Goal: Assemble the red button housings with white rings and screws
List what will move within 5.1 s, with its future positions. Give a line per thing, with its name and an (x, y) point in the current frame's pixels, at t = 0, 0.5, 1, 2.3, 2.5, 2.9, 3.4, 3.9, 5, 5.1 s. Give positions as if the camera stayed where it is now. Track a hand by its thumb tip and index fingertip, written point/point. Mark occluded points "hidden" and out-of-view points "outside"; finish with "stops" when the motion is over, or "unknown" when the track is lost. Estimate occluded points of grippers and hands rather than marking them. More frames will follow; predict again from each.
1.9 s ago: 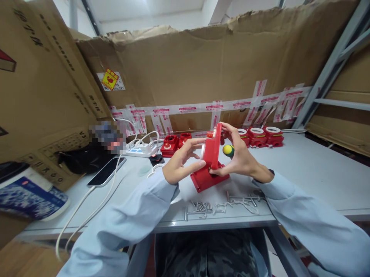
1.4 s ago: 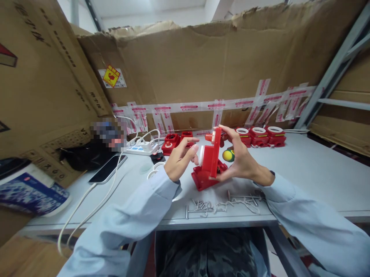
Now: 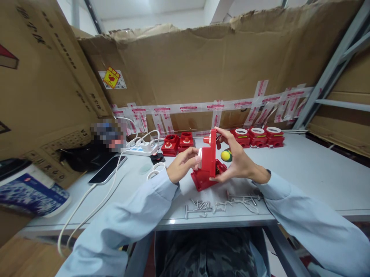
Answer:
red button housing: (208, 163) (208, 163) (208, 164) (217, 166) (214, 163) (213, 172) (210, 158) (201, 139) stops
green and yellow screwdriver: (227, 156) (225, 157) (227, 155) hidden hidden (233, 146) (235, 143) (235, 141) (244, 140) (242, 143)
red button housing with white ring: (241, 138) (241, 138) (241, 138) (241, 138) (241, 138) (241, 138) (241, 138) (241, 138) (236, 144) (232, 149)
left hand: (203, 156)/(201, 158) (198, 153)/(202, 149) (195, 149)/(200, 151) (212, 166)/(222, 139) (213, 171)/(212, 145) (221, 175)/(206, 160) (208, 170)/(209, 146) (210, 146)/(201, 131) (185, 155)/(182, 138) (185, 157)/(183, 141)
right hand: (212, 180)/(215, 127) (211, 179)/(214, 130) (212, 179)/(216, 127) (230, 164)/(212, 131) unknown

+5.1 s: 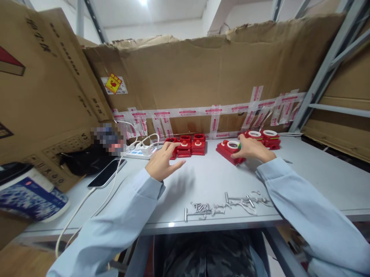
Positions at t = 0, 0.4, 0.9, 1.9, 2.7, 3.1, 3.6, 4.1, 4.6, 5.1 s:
green and yellow screwdriver: (239, 146) (214, 164) (218, 171) (211, 167) (208, 154) (210, 161) (214, 152) (249, 184) (238, 167) (223, 144)
red button housing with white ring: (230, 152) (200, 172) (198, 175) (181, 156) (185, 159) (183, 157) (181, 155) (180, 155) (192, 163) (200, 173)
metal T-handle latch: hidden hidden (212, 183) (202, 171) (196, 173) (195, 165) (199, 156) (235, 185) hidden hidden
left hand: (184, 160)/(182, 144) (201, 187)/(203, 158) (201, 189)/(202, 163) (189, 165)/(185, 141) (190, 149)/(189, 148) (188, 144)/(188, 147) (185, 143)/(182, 143) (187, 147)/(179, 140) (200, 166)/(191, 147) (209, 183)/(205, 160)
right hand: (233, 155)/(239, 142) (209, 182)/(202, 158) (215, 181)/(216, 183) (210, 173)/(208, 173) (200, 161)/(200, 162) (194, 160)/(195, 161) (199, 152)/(204, 152) (254, 190)/(253, 193) (230, 171)/(228, 172) (219, 118)/(225, 131)

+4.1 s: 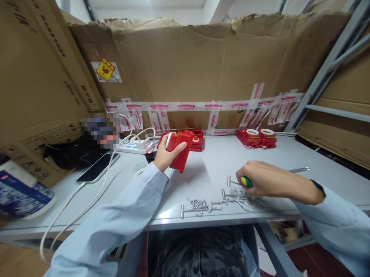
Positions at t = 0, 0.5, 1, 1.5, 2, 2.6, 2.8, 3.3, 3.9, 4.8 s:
green and yellow screwdriver: (246, 182) (236, 165) (223, 141) (218, 147) (216, 141) (215, 141) (210, 138) (212, 137) (210, 133) (209, 136)
red button housing with white ring: (178, 151) (190, 159) (198, 169) (198, 170) (198, 170) (199, 170) (200, 170) (200, 171) (203, 172) (203, 172)
left hand: (185, 142)/(177, 135) (197, 162)/(189, 143) (206, 179)/(203, 156) (206, 180)/(205, 158) (206, 180)/(204, 159) (206, 180)/(204, 159) (207, 181)/(205, 159) (207, 180)/(205, 160) (212, 148)/(210, 138) (211, 145)/(207, 141)
right hand: (251, 187)/(249, 190) (228, 168)/(226, 169) (221, 113)/(227, 127) (212, 121)/(218, 133) (217, 116)/(221, 129) (214, 119)/(217, 129) (201, 129)/(211, 133) (206, 132)/(213, 127) (205, 133)/(206, 127) (202, 131)/(203, 125)

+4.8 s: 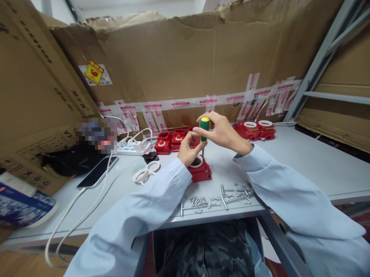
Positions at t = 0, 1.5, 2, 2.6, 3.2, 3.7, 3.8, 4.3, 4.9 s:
green and yellow screwdriver: (204, 132) (201, 131) (203, 130) (207, 124) (215, 128) (216, 132) (214, 134) (210, 140) (212, 141)
left hand: (207, 141)/(203, 137) (208, 141)/(202, 138) (209, 143)/(202, 137) (207, 152)/(206, 141) (205, 201)/(202, 197) (207, 172)/(205, 162) (206, 170)/(205, 154) (205, 174)/(203, 159) (206, 174)/(203, 158)
right hand: (197, 128)/(197, 122) (196, 135)/(197, 126) (197, 134)/(196, 118) (202, 125)/(204, 114) (208, 127)/(212, 116) (207, 134)/(212, 122) (206, 137)/(210, 124) (203, 144)/(206, 131) (200, 140)/(208, 131)

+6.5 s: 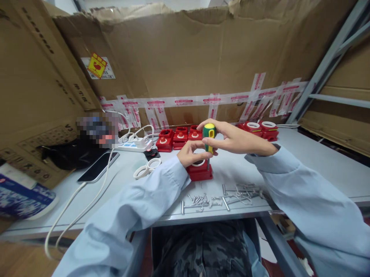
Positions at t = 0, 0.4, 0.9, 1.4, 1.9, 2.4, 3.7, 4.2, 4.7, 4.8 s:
green and yellow screwdriver: (209, 138) (213, 137) (215, 136) (205, 138) (209, 138) (210, 136) (204, 138) (213, 137) (225, 127) (225, 127)
left hand: (214, 156)/(213, 154) (215, 154)/(214, 152) (215, 154)/(212, 150) (215, 156)/(211, 145) (214, 155)/(211, 148) (214, 155)/(212, 147) (216, 159)/(210, 147) (212, 162)/(215, 146) (208, 171)/(208, 166) (209, 169)/(208, 167)
right hand: (202, 142)/(201, 136) (205, 144)/(199, 126) (209, 142)/(208, 129) (208, 145)/(207, 137) (207, 146)/(207, 137) (206, 145)/(204, 128) (205, 149)/(203, 138) (208, 144)/(209, 140) (216, 136)/(219, 125) (215, 136)/(219, 126)

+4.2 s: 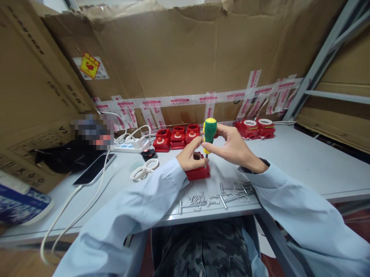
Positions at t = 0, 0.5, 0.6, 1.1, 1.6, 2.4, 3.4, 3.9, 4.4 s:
green and yellow screwdriver: (209, 136) (220, 125) (220, 125) (216, 128) (209, 147) (206, 147) (208, 149) (209, 150) (205, 149)
left hand: (209, 161)/(211, 145) (205, 170)/(205, 165) (206, 169)/(205, 166) (209, 166)/(205, 163) (205, 166)/(206, 164) (208, 165)/(205, 163) (208, 165)/(203, 160) (206, 165)/(205, 163) (211, 164)/(206, 159)
right hand: (204, 143)/(205, 139) (211, 135)/(214, 124) (211, 135)/(214, 125) (211, 134)/(215, 131) (201, 153)/(204, 155) (200, 154)/(209, 153) (207, 160)/(204, 156) (208, 159)/(206, 157) (206, 158)/(201, 155)

